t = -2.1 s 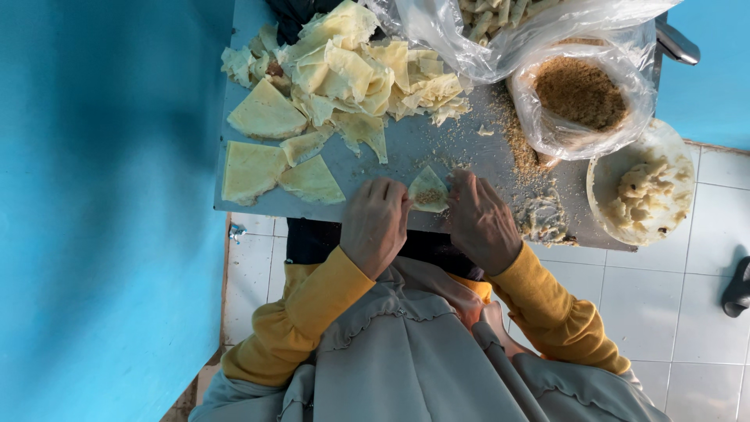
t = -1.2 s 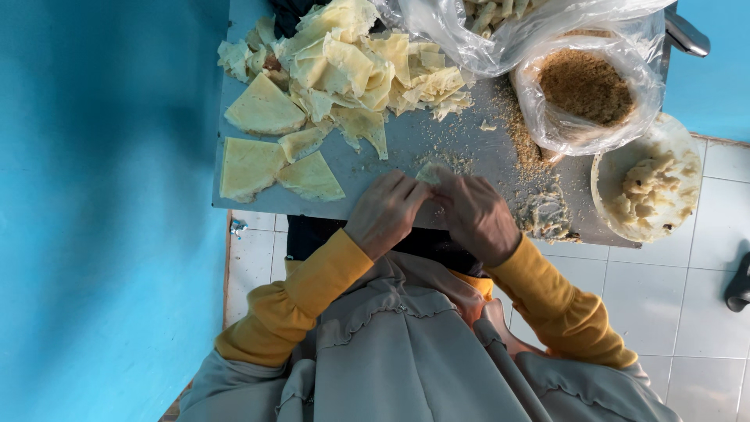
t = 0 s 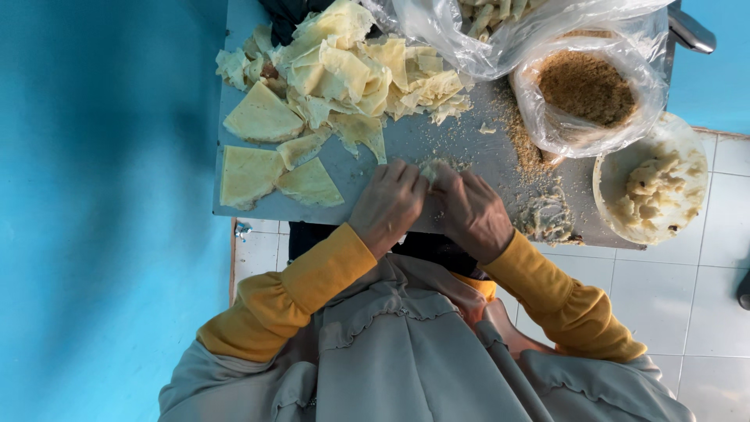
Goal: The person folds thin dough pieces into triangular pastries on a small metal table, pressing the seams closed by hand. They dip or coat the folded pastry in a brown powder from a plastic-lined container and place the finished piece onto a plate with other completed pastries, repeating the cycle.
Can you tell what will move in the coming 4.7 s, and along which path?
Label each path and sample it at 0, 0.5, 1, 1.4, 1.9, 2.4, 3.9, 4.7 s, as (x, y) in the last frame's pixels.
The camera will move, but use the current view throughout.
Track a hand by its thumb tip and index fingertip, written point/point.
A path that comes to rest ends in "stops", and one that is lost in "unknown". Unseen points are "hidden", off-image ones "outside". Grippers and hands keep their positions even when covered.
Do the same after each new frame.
triangular dough wrapper: (428, 177) (428, 176) (428, 166) (429, 152) hidden hidden hidden hidden
triangular dough wrapper: (311, 185) (311, 185) (311, 185) (314, 182) (415, 172) (412, 170) (422, 190) (424, 203)
left hand: (416, 195)/(413, 189) (414, 202)/(418, 178) (437, 184)/(420, 135) (322, 204)/(318, 195) (400, 217)/(416, 188) (402, 202)/(402, 182) (429, 207)/(419, 193) (408, 198)/(393, 186)
right hand: (446, 197)/(439, 161) (445, 189)/(442, 161) (451, 188)/(442, 140) (440, 139)/(458, 109) (517, 85)/(519, 60) (432, 178)/(433, 150) (441, 199)/(453, 160) (454, 199)/(464, 165)

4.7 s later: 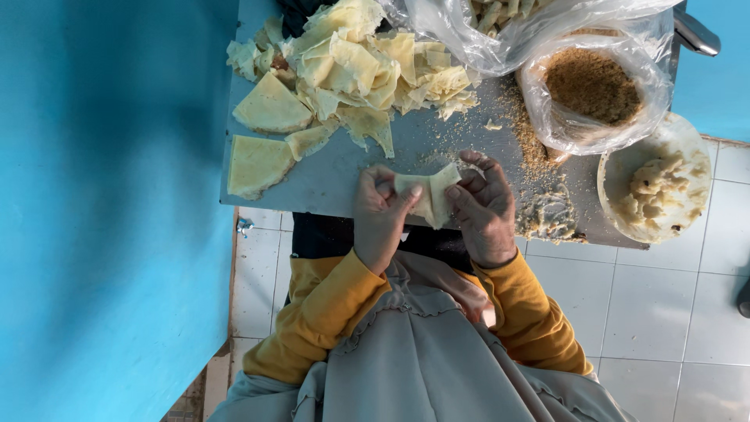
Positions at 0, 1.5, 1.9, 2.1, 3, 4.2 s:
triangular dough wrapper: (427, 195) (428, 199) (424, 207) (415, 208) (415, 201) (423, 199)
left hand: (411, 189)/(397, 177) (402, 225)/(416, 210) (398, 227)/(403, 218) (391, 228)/(400, 214) (382, 224)/(398, 211) (397, 220)/(401, 210)
right hand: (457, 191)/(467, 158) (560, 260)/(538, 233) (474, 206)/(448, 194) (433, 221)/(412, 185) (444, 203)/(434, 178) (542, 117)/(553, 102)

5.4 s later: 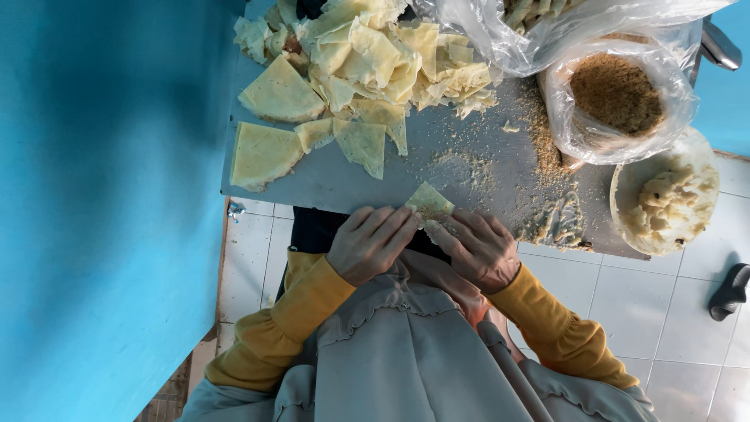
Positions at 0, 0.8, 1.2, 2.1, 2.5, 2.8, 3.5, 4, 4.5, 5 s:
triangular dough wrapper: (362, 145) (362, 145) (362, 145) (362, 145) (362, 145) (362, 145) (373, 141) (437, 171) (436, 176) (426, 188)
left hand: (401, 233)/(414, 213) (418, 211)/(419, 205) (420, 214)/(419, 206) (419, 203)/(416, 194) (411, 213)/(411, 203) (415, 219)/(398, 197) (362, 160)/(361, 153) (422, 201)/(426, 181) (409, 214)/(420, 188) (400, 224)/(417, 196)
right hand: (442, 250)/(437, 227) (440, 210)/(440, 163) (444, 207)/(443, 171) (446, 197)/(444, 153) (442, 206)/(442, 173) (427, 225)/(440, 180) (483, 108)/(518, 49) (600, 44)/(598, 37) (460, 199)/(465, 166) (450, 188)/(426, 154)

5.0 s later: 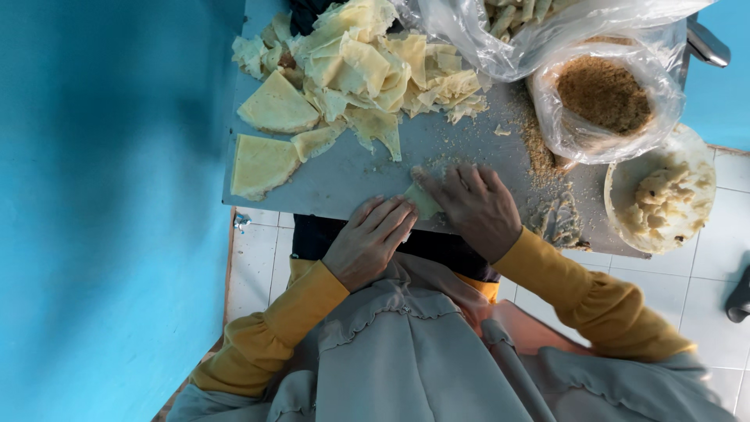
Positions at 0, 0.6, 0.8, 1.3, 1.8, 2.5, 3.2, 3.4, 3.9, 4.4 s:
triangular dough wrapper: (422, 202) (424, 199) (418, 197) (429, 195) (423, 195) (427, 193) (429, 190) (429, 186) (429, 179) (430, 178)
left hand: (397, 238)/(414, 210) (393, 239)/(413, 210) (390, 238)/(411, 210) (395, 231)/(414, 208) (395, 209)/(387, 197) (403, 207)/(395, 202) (417, 224)/(426, 201) (418, 222)/(429, 200) (418, 205)/(425, 194) (415, 205)/(421, 189)
right hand: (446, 201)/(420, 167) (448, 200)/(423, 167) (446, 209)/(442, 179) (583, 96)/(580, 78) (584, 92)/(597, 79) (466, 220)/(453, 202) (455, 210)/(452, 189) (449, 208)/(447, 187) (441, 206)/(436, 176) (449, 204)/(439, 165)

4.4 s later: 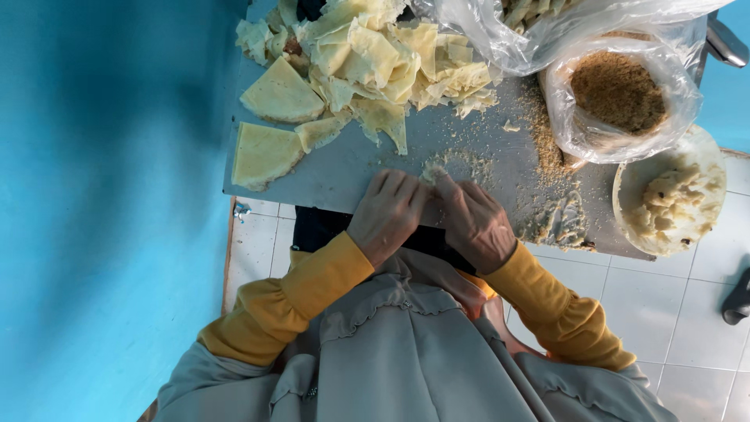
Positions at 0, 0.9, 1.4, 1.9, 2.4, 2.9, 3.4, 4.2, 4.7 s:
triangular dough wrapper: (429, 179) (430, 173) (428, 182) (429, 161) (507, 53) hidden hidden hidden hidden
stack of dough wrappers: (265, 154) (265, 154) (265, 154) (265, 154) (265, 154) (265, 154) (265, 154) (270, 110) (269, 132)
left hand: (414, 205)/(419, 190) (419, 197)/(421, 187) (428, 201)/(425, 155) (401, 180)/(397, 144) (386, 143)/(390, 114) (387, 131)/(389, 106) (344, 139)/(356, 122) (268, 133)/(226, 109) (254, 146)/(237, 126)
right hand: (446, 206)/(438, 168) (444, 192)/(443, 152) (443, 205)/(439, 160) (454, 189)/(441, 139) (502, 60)/(519, 21) outside outside outside (293, 148)/(240, 50)

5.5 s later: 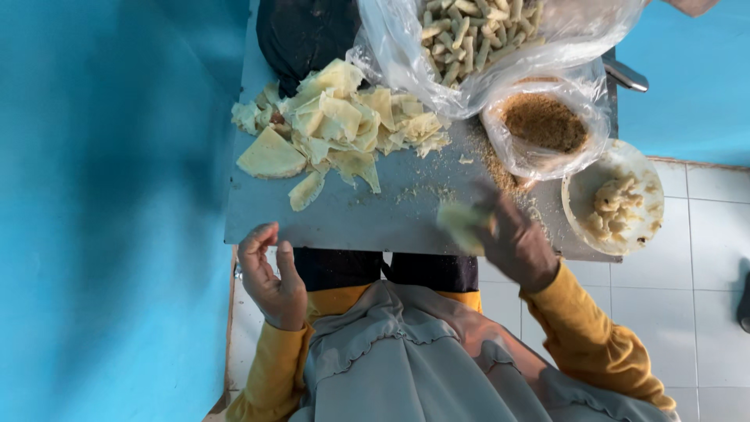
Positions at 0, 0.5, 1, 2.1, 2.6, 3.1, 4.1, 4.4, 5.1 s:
stack of dough wrappers: (462, 224) (421, 228) (436, 195) (409, 219) (340, 199) (334, 206) stops
triangular dough wrapper: hidden hidden hidden hidden (421, 216) (425, 229) stops
left hand: (286, 243)/(271, 229) (371, 220)/(400, 170) (383, 202)/(425, 174) (409, 218)/(399, 193) (364, 221)/(353, 198) (407, 254)/(408, 240) stops
right hand: (477, 223)/(486, 183) (423, 225)/(432, 194) (451, 204)/(468, 167) (430, 215)/(435, 180) (429, 225)/(431, 223) (453, 230)/(441, 207) (554, 268)/(525, 232) (547, 283)/(521, 242) (448, 237)/(422, 209)

